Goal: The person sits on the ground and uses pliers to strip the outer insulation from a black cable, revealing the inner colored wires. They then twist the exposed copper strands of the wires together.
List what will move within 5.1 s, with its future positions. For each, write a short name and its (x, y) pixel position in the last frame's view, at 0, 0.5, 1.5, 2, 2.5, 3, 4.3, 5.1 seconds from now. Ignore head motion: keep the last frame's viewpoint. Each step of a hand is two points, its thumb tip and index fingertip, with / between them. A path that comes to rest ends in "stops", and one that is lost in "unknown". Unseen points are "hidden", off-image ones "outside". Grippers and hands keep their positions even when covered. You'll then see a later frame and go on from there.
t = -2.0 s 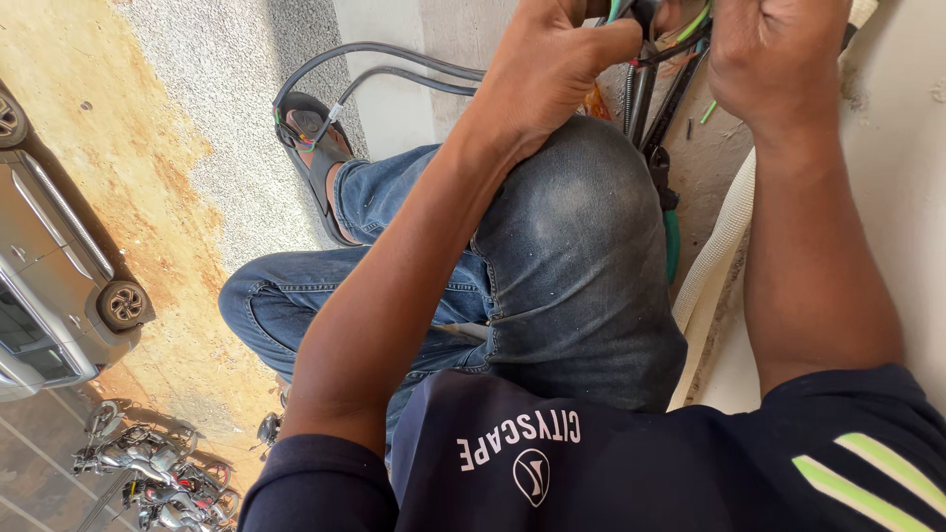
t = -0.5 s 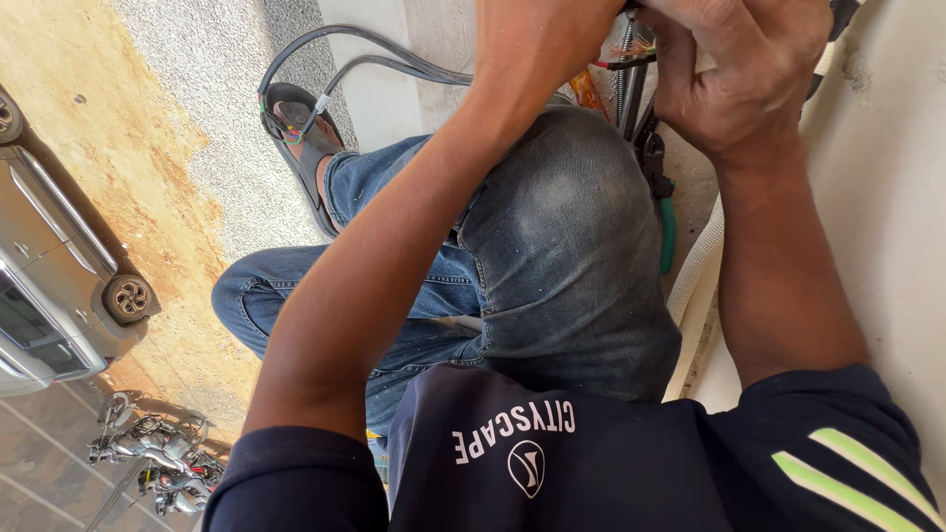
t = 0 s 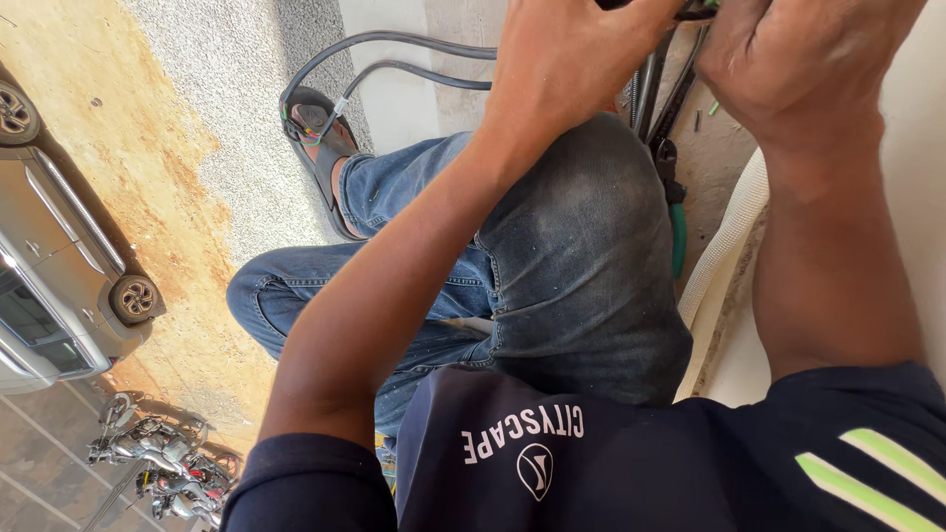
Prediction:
black cable with colored inner wires: (466, 52) (475, 32) (451, 85) (451, 58) (459, 53) (448, 66) (437, 75) (439, 66)
roll of black electrical tape: hidden hidden outside (708, 16) (691, 45) (674, 76) outside outside
left hand: outside (645, 4)/outside outside/(615, 12) outside (632, 16)/outside (642, 67)/(672, 32) outside/(628, 18) outside

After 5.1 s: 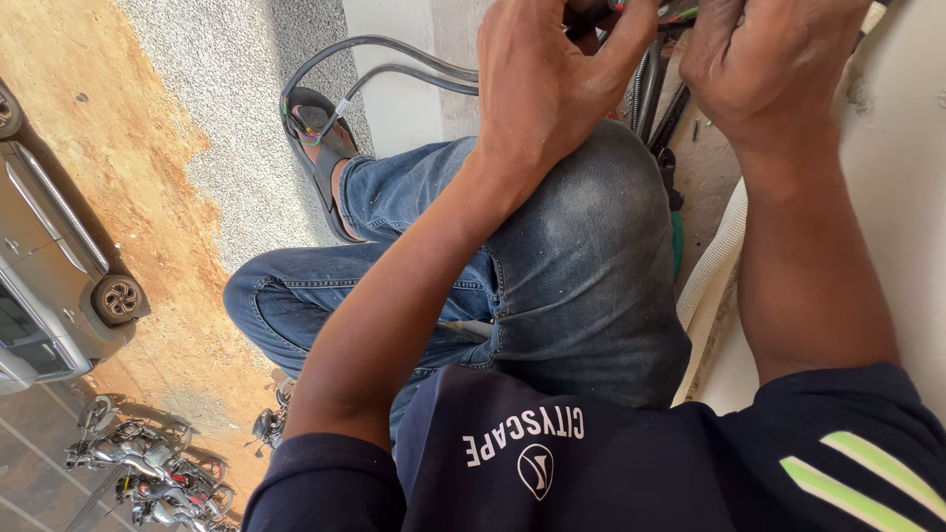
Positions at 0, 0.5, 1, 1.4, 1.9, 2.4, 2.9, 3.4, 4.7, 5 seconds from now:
black cable with colored inner wires: (451, 71) (460, 56) (440, 55) (439, 77) (433, 89) (469, 74) (466, 76) (478, 81) (452, 48) (451, 50)
roll of black electrical tape: (651, 7) (648, 8) (670, 60) (644, 90) (666, 84) (676, 72) (687, 60) (699, 46) (678, 21) (706, 31)
left hand: outside/(615, 8) outside/(622, 13) (650, 6)/(646, 28) (648, 24)/(635, 66) (639, 18)/(641, 70) (675, 36)/(661, 15) (672, 13)/(670, 41) outside outside outside/(654, 16)

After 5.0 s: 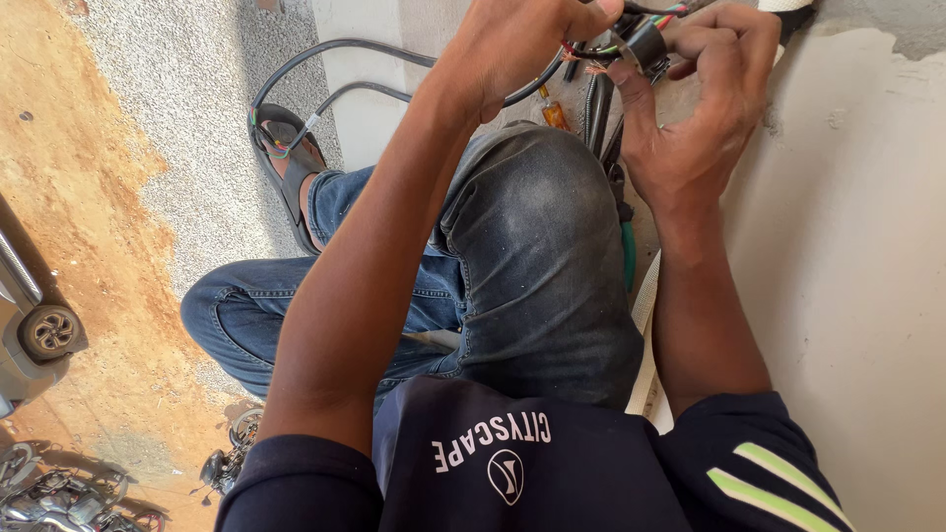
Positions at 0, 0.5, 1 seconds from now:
black cable with colored inner wires: (420, 59) (431, 50) (440, 39)
left hand: (603, 16)/(600, 36) (603, 10)/(576, 12) (581, 5)/outside
right hand: (597, 73)/(653, 37) outside (630, 4)/(647, 9)

